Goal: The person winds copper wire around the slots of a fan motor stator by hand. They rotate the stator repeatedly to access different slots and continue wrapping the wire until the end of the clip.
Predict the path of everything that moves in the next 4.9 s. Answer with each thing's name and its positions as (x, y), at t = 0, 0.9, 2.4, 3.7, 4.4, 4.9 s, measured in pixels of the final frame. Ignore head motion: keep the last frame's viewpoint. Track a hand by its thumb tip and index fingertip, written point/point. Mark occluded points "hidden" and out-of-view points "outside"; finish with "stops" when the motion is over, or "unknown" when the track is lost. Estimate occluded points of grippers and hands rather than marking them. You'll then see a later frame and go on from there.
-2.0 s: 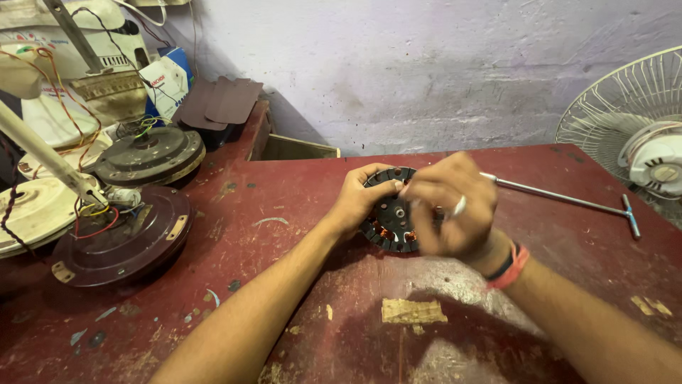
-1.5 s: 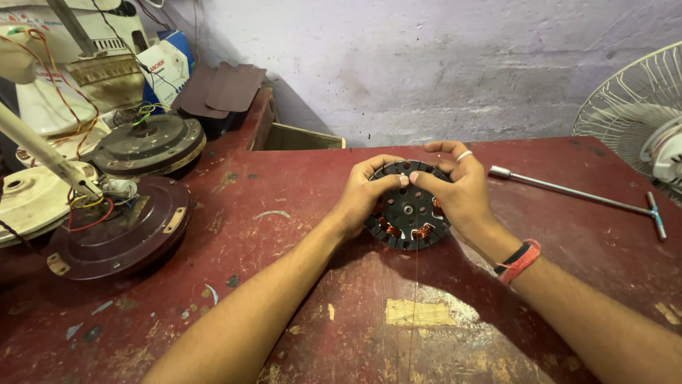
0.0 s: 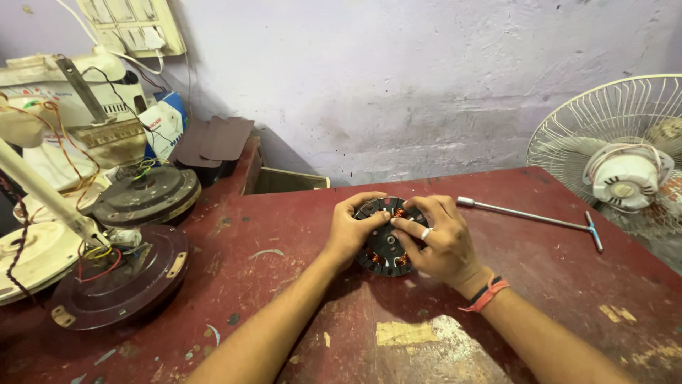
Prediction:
thin copper wire strand: (392, 219) (389, 236) (431, 244) (414, 255) (392, 281) (414, 277)
left hand: (386, 214)/(387, 200) (390, 218)/(395, 197) (389, 225)/(399, 212) (389, 215)/(383, 197) (390, 217)/(384, 198) (392, 218)/(392, 204)
right hand: (399, 233)/(395, 221) (373, 300)/(370, 291) (431, 207)/(441, 209) (415, 207)/(419, 210) (391, 241)/(388, 235) (412, 215)/(415, 217)

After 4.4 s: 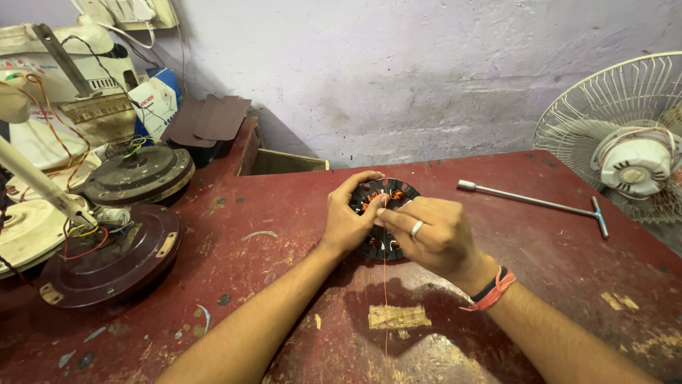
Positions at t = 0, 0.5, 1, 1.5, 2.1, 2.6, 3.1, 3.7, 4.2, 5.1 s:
thin copper wire strand: (385, 261) (407, 257) (399, 257) (400, 256) (401, 256) (396, 257) (395, 273) (394, 282) (376, 244) (392, 204)
left hand: (384, 197)/(379, 177) (387, 198)/(387, 184) (386, 197)/(391, 192) (385, 196)/(391, 196) (384, 193)/(391, 193) (383, 194)/(388, 198) (381, 197)/(383, 194) (383, 196)/(384, 194) (385, 198)/(385, 199) (386, 199)/(389, 194)
right hand: (384, 221)/(382, 215) (407, 194)/(410, 196) (395, 200)/(401, 198) (396, 198)/(401, 192) (394, 196)/(401, 195) (386, 201)/(393, 199) (373, 224)/(385, 224) (372, 234)/(395, 240) (360, 316)/(363, 316) (393, 199)/(401, 193)

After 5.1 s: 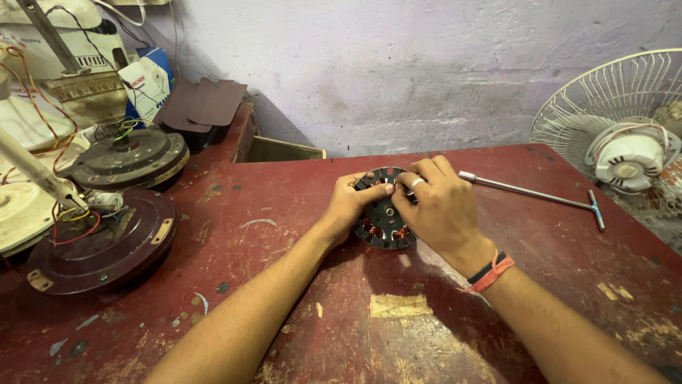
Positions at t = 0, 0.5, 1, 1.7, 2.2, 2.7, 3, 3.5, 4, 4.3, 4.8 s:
thin copper wire strand: (396, 192) (398, 191) (392, 208) (390, 209) (390, 210) (389, 215) (378, 225) (382, 204) (369, 241) (370, 240) (376, 240)
left hand: (389, 187)/(391, 182) (387, 187)/(391, 183) (386, 186)/(390, 182) (386, 185)/(389, 183) (383, 185)/(387, 182) (377, 183)/(385, 184) (381, 179)/(388, 182) (386, 184)/(387, 190) (386, 183)/(386, 185) (387, 182)/(388, 185) (377, 174)/(384, 183)
right hand: (397, 187)/(405, 181) (402, 189)/(412, 190) (401, 179)/(415, 153) (405, 190)/(416, 159) (396, 185)/(413, 160) (412, 192)/(410, 174) (396, 199)/(390, 190) (383, 219)/(384, 216) (334, 336)/(328, 327) (330, 372)/(331, 365) (393, 204)/(388, 202)

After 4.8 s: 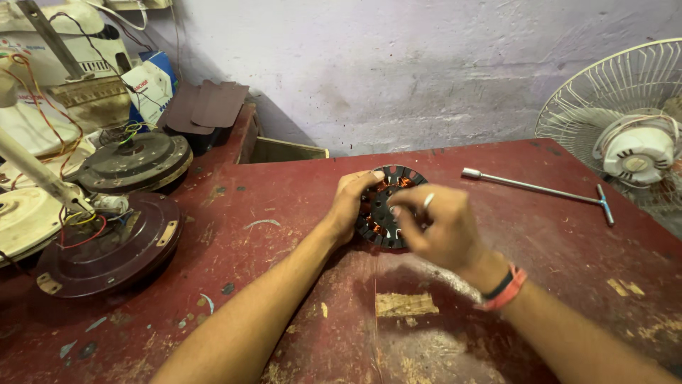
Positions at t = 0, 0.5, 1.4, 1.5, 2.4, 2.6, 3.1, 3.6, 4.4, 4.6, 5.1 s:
black round fan stator with copper coils: (391, 207) (391, 207) (393, 206) (394, 207) (398, 208) (397, 209) (393, 204) (360, 210) (366, 221) stops
thin copper wire strand: (378, 240) (381, 223) (384, 214) (385, 215) (377, 237) (374, 245) (386, 215) (393, 188) (383, 208) (382, 207) (335, 281)
left hand: (378, 173)/(386, 182) (384, 177)/(391, 170) (393, 181)/(394, 172) (391, 182)/(392, 170) (394, 184)/(390, 156) (393, 186)/(391, 160) (376, 167)/(382, 159) (356, 161)/(375, 170) (379, 175)/(395, 186) stops
right hand: (394, 204)/(389, 201) (402, 193)/(399, 178) (399, 195)/(405, 188) (398, 195)/(404, 190) (342, 369)/(337, 354) (369, 333)/(361, 323) (420, 179)/(418, 178) (408, 181)/(404, 195) (386, 203)/(384, 227) (389, 200)/(385, 228) (387, 204)/(392, 227)

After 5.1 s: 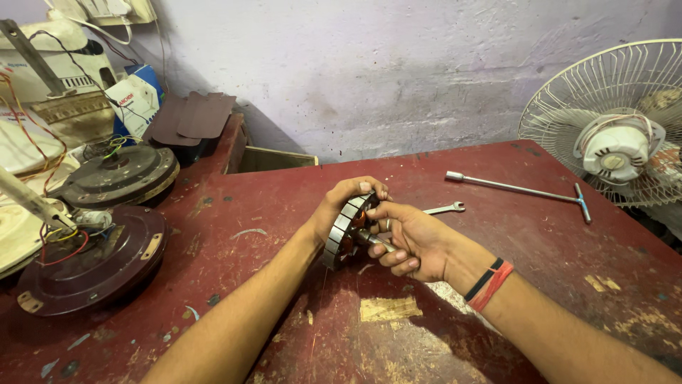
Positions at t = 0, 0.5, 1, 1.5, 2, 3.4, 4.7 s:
black round fan stator with copper coils: (351, 229) (351, 226) (356, 227) (372, 227) (377, 219) (383, 215) (376, 214)
thin copper wire strand: (322, 290) (321, 284) (325, 281) (368, 233) (374, 212) (382, 235) (375, 209)
left hand: (365, 185)/(380, 195) (361, 183)/(376, 193) (369, 181)/(383, 194) (369, 191)/(380, 184) (366, 184)/(372, 177) (379, 190)/(381, 183) (376, 196)/(382, 193)
right hand: (372, 210)/(378, 233) (375, 208)/(373, 233) (377, 205)/(380, 228) (419, 175)/(412, 186) (395, 196)/(388, 183) (404, 203)/(397, 189) (382, 209)/(379, 207)

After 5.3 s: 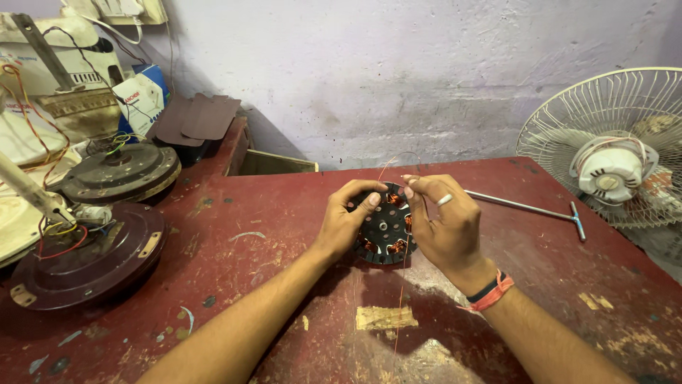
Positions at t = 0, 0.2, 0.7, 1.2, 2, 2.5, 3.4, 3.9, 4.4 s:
thin copper wire strand: (407, 235) (406, 240) (404, 247) (404, 257) (397, 265) (395, 266) (370, 220) (376, 215) (365, 245)
left hand: (378, 197)/(384, 191) (378, 195)/(368, 180) (384, 197)/(386, 173) (381, 200)/(380, 181) (372, 197)/(377, 191) (372, 197)/(378, 190) (367, 197)/(375, 199) stops
right hand: (410, 187)/(411, 183) (409, 187)/(410, 182) (402, 190)/(401, 179) (398, 201)/(403, 201) (382, 212)/(383, 205) (380, 212)/(376, 203) (362, 243)/(365, 243) (368, 268)/(367, 266) (340, 324)/(336, 325)

